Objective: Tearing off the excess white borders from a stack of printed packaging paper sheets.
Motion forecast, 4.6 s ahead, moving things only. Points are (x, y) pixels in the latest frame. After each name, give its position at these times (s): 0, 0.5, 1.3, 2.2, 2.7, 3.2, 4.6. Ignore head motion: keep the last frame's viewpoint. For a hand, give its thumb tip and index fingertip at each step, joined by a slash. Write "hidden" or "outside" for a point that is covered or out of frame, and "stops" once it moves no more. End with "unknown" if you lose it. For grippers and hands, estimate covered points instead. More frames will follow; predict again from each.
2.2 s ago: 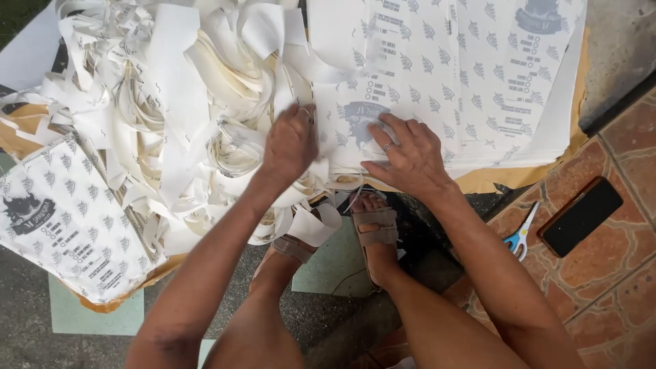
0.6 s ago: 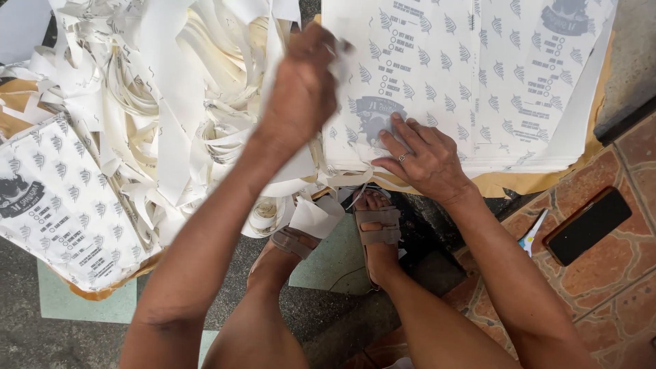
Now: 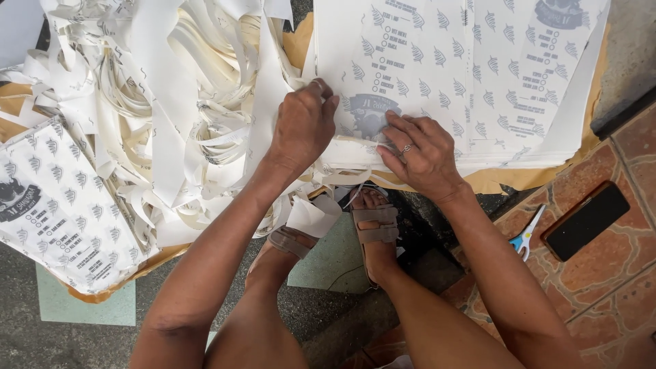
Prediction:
leaf-printed tapered wrapper sheets: (408, 59) (413, 61) (412, 64) (413, 67) (413, 66) (411, 65) (427, 58)
wide white paper border: (336, 46) (340, 50) (342, 58) (338, 63) (337, 61) (336, 58) (360, 40)
left hand: (331, 99)/(330, 99) (356, 125)/(352, 124) (354, 146)/(348, 124) (354, 139)/(349, 131) (341, 108)/(336, 121) (335, 89)/(338, 106) (381, 58)/(354, 77)
right hand: (374, 145)/(382, 131) (382, 154)/(383, 148) (358, 144)/(361, 117) (366, 124)/(356, 100) (351, 122)/(362, 92) (363, 116)/(363, 105) (389, 83)/(390, 85)

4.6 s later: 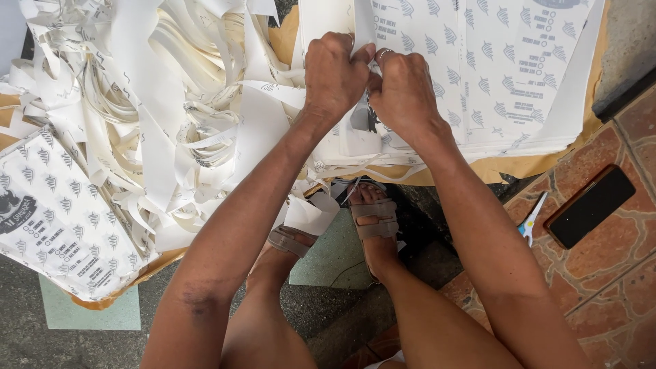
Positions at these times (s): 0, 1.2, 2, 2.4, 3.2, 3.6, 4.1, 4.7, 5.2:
leaf-printed tapered wrapper sheets: (415, 46) (414, 46) (414, 45) (415, 32) (418, 34) (419, 42) (423, 33) (419, 54) (417, 58)
wide white paper border: (343, 31) (332, 31) (345, 33) (345, 12) (333, 2) outside outside outside (327, 8)
left hand: (368, 48)/(341, 69) (353, 45)/(341, 52) (352, 45)/(335, 51) (355, 9)/(343, 9) (341, 22)/(327, 20) outside outside outside outside
right hand: (377, 74)/(379, 76) (370, 58)/(375, 73) (383, 59)/(396, 67) (370, 32)/(378, 39) (374, 35)/(399, 30) (394, 27)/(416, 27) (381, 34)/(397, 39) outside outside

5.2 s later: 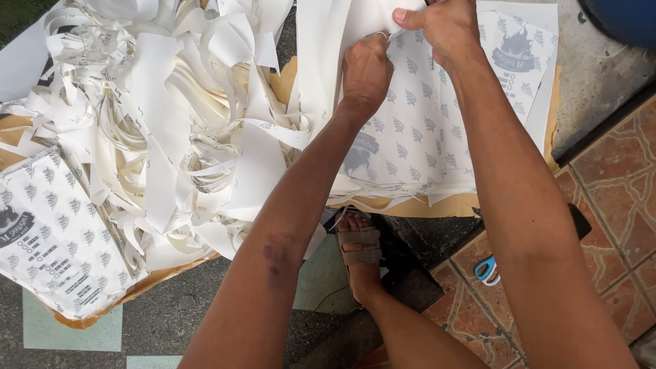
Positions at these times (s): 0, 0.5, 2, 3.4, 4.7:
leaf-printed tapered wrapper sheets: (400, 108) (402, 110) (420, 106) (426, 117) (420, 141)
left hand: (372, 53)/(383, 44) (379, 41)/(379, 37) (382, 63)/(403, 48) (388, 104)/(426, 86) (407, 142)/(421, 127)
right hand: (392, 18)/outside (391, 9)/(406, 7) (456, 14)/(477, 5) (449, 80)/(467, 81) (450, 130)/(449, 134)

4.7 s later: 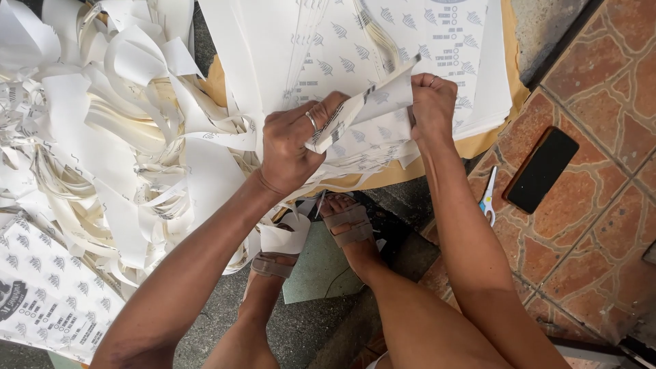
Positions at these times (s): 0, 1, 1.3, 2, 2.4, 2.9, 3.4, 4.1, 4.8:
leaf-printed tapered wrapper sheets: (364, 108) (335, 72) (340, 71) (380, 122) (374, 114) (342, 89) (327, 95) (320, 91) (277, 101)
thin white paper trimmings: hidden hidden hidden hidden hidden (396, 151) (405, 144) (410, 132) (395, 141)
left hand: (337, 116)/(344, 97) (315, 90)/(319, 60) (319, 85)/(306, 85) (311, 147)/(345, 113) (314, 145)/(346, 115) (317, 111)/(290, 140) (313, 121)/(297, 150) (305, 127)/(304, 134) (281, 132)/(278, 132)
right hand: (401, 85)/(400, 90) (391, 94)/(398, 86) (390, 97)/(393, 85) (410, 116)/(407, 87) (390, 88)/(391, 89) (393, 91)/(395, 95) (406, 84)/(402, 88) (413, 116)/(421, 113) (416, 105)/(420, 81)

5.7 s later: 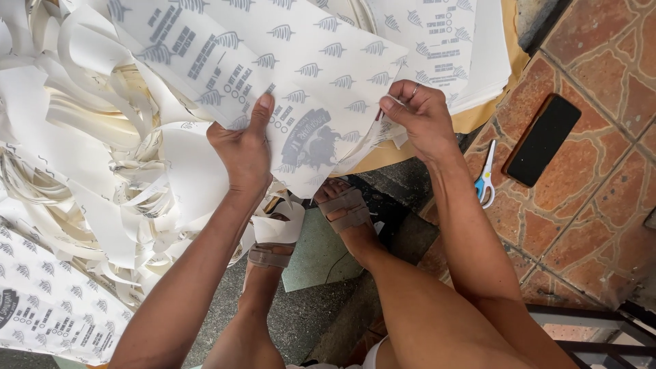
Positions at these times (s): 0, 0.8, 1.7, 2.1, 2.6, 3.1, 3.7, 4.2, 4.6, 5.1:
leaf-printed tapered wrapper sheets: (272, 67) (279, 63) (286, 66) (276, 71) (251, 61) (242, 48) (261, 39) (264, 33) (259, 32) (278, 31)
thin white paper trimmings: (374, 131) (378, 130) (375, 121) (370, 126) (384, 105) (361, 122) (344, 112) (359, 100) (352, 94) (372, 93)
left hand: (267, 90)/(258, 82) (270, 88)/(264, 84) (269, 87)/(266, 84) (268, 97)/(268, 99) (255, 97)/(251, 99) (244, 70)/(250, 89) (246, 51)/(237, 68) (245, 37)/(247, 48) (243, 41)/(233, 69) (249, 20)/(260, 48)
right hand: (378, 102)/(383, 105) (382, 108)/(390, 95) (373, 109)/(367, 105) (368, 107)/(372, 113) (385, 88)/(388, 84) (359, 103)/(359, 95) (350, 97)/(350, 95) (364, 80)/(359, 80) (357, 84)/(352, 80) (352, 102)/(367, 85)

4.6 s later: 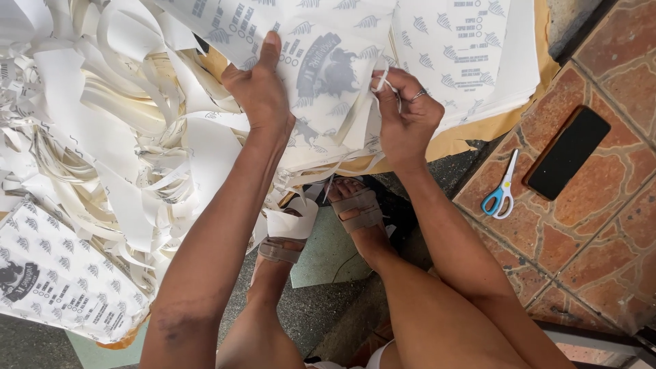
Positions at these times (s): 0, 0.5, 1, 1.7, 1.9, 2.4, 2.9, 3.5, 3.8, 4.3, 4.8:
leaf-printed tapered wrapper sheets: (287, 26) (308, 25) (306, 24) (305, 28) (317, 19) (322, 36) (208, 179) (150, 219) (119, 219) (40, 290) (80, 271)
thin white paper trimmings: (375, 92) (396, 93) (396, 95) (381, 128) (401, 108) (387, 118) (365, 129) (333, 144) stops
left hand: (270, 35)/(259, 61) (281, 12)/(289, 41) (282, 25)/(283, 29) (295, 14)/(266, 39) outside/(222, 3) (277, 14)/outside (181, 180)/(204, 160) (110, 264)/(116, 235) (77, 267)/(86, 260) (46, 315)/(34, 314) (85, 309)/(79, 286)
right hand: (381, 82)/(376, 79) (375, 100)/(391, 84) (366, 109)/(394, 78) (369, 148)/(383, 110) (395, 108)/(407, 85) (459, 52)/(426, 38) (250, 185)/(250, 198) (187, 183)/(167, 162) (177, 190)/(144, 159) (271, 141)/(263, 131) (365, 96)/(364, 88)

